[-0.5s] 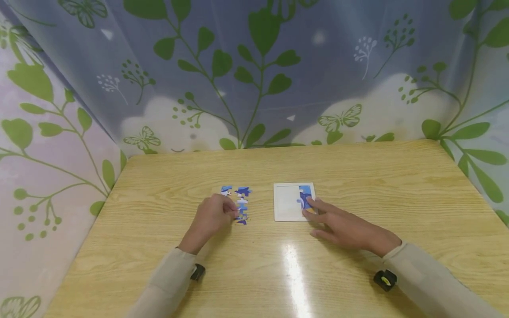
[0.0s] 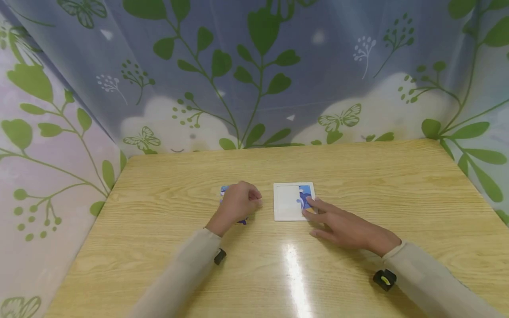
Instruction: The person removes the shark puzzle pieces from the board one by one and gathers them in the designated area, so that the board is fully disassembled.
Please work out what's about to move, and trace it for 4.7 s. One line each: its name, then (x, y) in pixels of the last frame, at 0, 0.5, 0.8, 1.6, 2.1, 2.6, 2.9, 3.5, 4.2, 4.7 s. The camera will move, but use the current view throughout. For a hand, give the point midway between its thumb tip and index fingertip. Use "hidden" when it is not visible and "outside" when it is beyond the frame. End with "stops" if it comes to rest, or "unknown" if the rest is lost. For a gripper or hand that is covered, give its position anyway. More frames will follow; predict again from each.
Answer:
light blue corner puzzle piece: (305, 190) (305, 190) (305, 190) (305, 189) (292, 188) (268, 188) (262, 191) stops
left hand: (260, 200) (288, 193) (297, 192) (299, 191) (287, 189) (266, 190) (259, 192) (257, 192) (289, 196) (296, 198)

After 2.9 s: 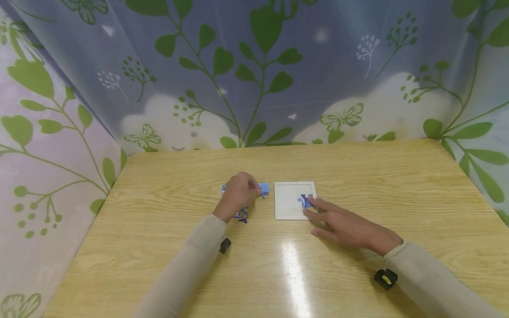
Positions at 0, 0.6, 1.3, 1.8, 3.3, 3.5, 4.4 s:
dark blue puzzle piece with white curve: (305, 201) (305, 201) (305, 201) (305, 201) (296, 198) (290, 198) (261, 203)
left hand: (260, 191) (258, 191) (290, 195) (297, 197) (286, 196) (281, 196) (254, 201)

